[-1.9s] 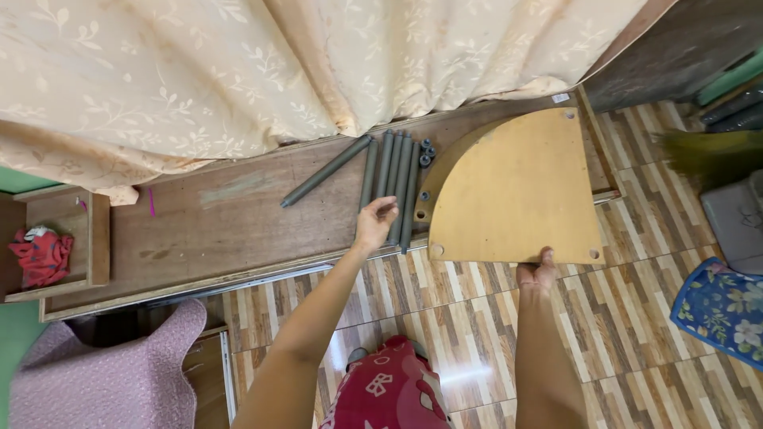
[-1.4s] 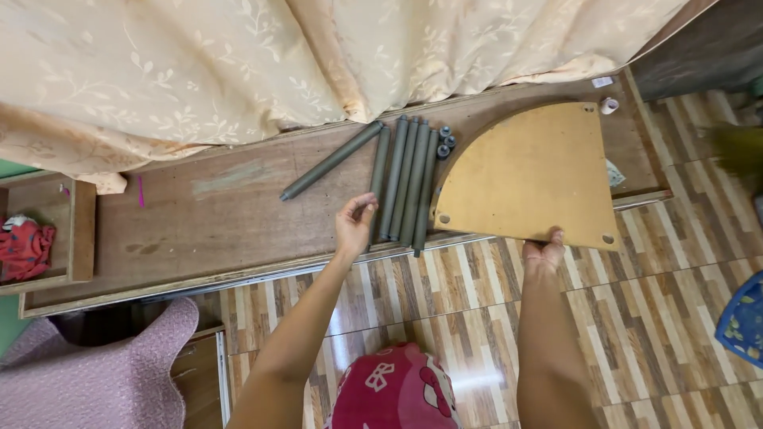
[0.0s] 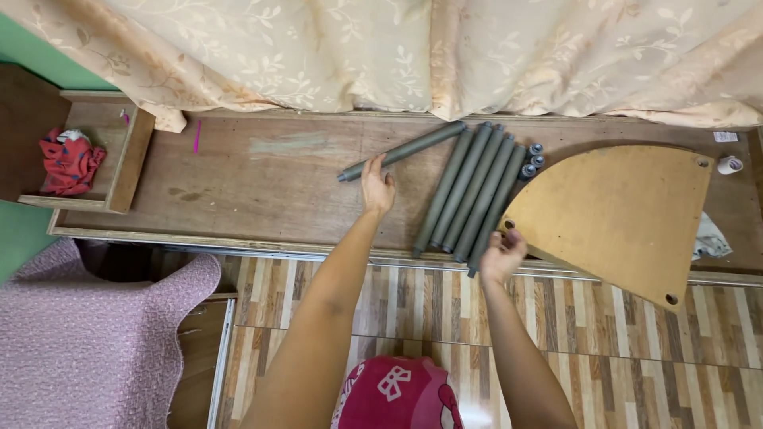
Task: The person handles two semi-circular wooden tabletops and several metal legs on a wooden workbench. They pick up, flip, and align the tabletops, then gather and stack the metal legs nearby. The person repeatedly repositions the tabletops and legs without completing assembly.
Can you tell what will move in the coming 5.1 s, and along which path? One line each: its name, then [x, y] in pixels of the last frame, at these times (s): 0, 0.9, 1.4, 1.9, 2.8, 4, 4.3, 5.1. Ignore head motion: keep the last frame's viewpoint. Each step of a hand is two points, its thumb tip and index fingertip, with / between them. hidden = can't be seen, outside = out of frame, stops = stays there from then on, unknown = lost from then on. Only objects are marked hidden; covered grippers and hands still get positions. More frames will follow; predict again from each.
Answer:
bunch of gray metal legs: [476, 194] [498, 195] [499, 193] [497, 194] [485, 201] [474, 200] stops
single gray metal leg: [402, 151] [427, 156] [437, 149] [422, 156] [407, 167] [408, 167] stops
left hand: [387, 176]/[383, 154] [411, 190]/[396, 159] [416, 192]/[396, 153] [396, 195]/[372, 158] [373, 202]/[347, 169] [378, 209]/[363, 176] [377, 203]/[365, 172] [377, 193]/[379, 167]
right hand: [497, 233]/[511, 230] [478, 249]/[504, 238] [478, 250]/[507, 239] [473, 247]/[502, 234] [472, 242]/[498, 228] [462, 253]/[488, 244] [463, 245]/[489, 238] [461, 245]/[485, 229]

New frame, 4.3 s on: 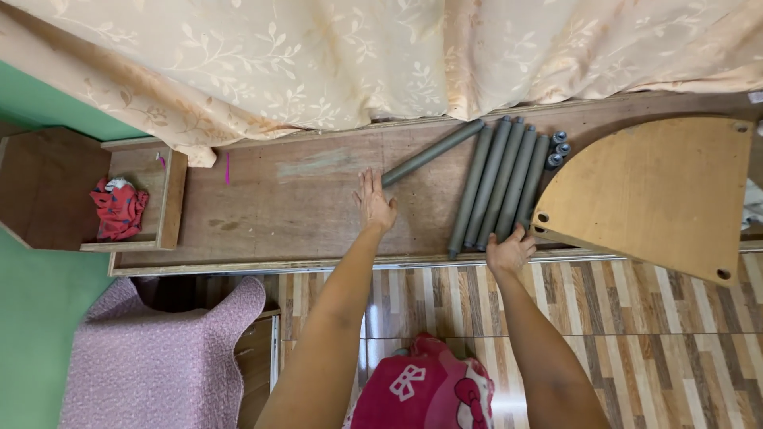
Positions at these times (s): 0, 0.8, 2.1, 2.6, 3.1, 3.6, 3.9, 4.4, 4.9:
bunch of gray metal legs: [502, 184] [500, 184] [453, 191] [454, 185] [456, 186] [457, 183] [453, 182] [462, 180] [460, 194]
single gray metal leg: [427, 156] [424, 155] [418, 188] [417, 182] [423, 184] [424, 184] [420, 181] [428, 181] [418, 199]
left hand: [393, 202]/[377, 170] [391, 193]/[390, 164] [409, 243]/[402, 213] [426, 230]/[404, 206] [441, 226]/[432, 215] [447, 220]/[432, 212] [449, 226]/[414, 204] [447, 233]/[415, 210] [440, 263]/[412, 239]
right hand: [491, 237]/[520, 226] [489, 237]/[514, 217] [446, 245]/[472, 217] [455, 234]/[483, 209] [447, 226]/[479, 208] [466, 221]/[483, 212] [557, 230]/[561, 245] [564, 269]/[564, 274] [538, 279]/[541, 279]

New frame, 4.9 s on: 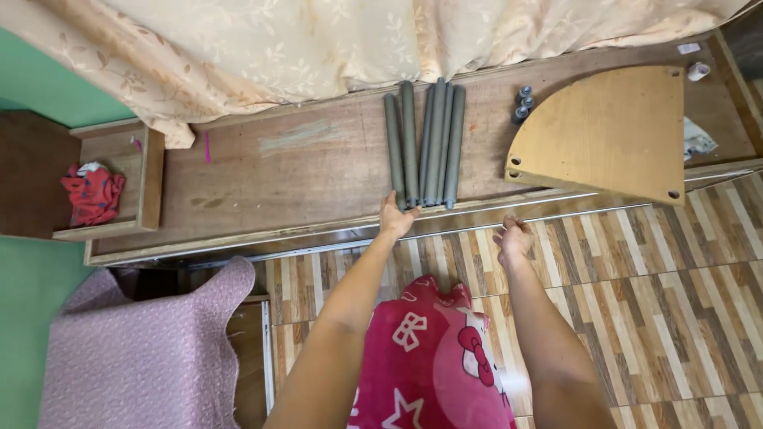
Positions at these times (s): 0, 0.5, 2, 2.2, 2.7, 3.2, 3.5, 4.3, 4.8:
bunch of gray metal legs: [433, 143] [433, 148] [434, 134] [433, 139] [432, 139] [431, 137] [432, 141] [416, 145] [415, 149]
single gray metal leg: [395, 150] [368, 156] [384, 141] [405, 142] [402, 142] [401, 142] [398, 152] [393, 153] [387, 157]
left hand: [419, 208]/[391, 191] [399, 214]/[375, 200] [397, 171]/[375, 146] [404, 174]/[393, 148] [408, 170]/[390, 147] [402, 168]/[391, 150] [406, 169]/[393, 159] [416, 171]/[409, 169] [407, 173]/[376, 165]
right hand: [507, 217]/[510, 218] [500, 239]/[499, 237] [423, 152]/[444, 128] [422, 154]/[445, 126] [421, 155]/[443, 125] [421, 156]/[443, 125] [425, 161]/[444, 134] [420, 157]/[436, 138] [435, 157]/[446, 139]

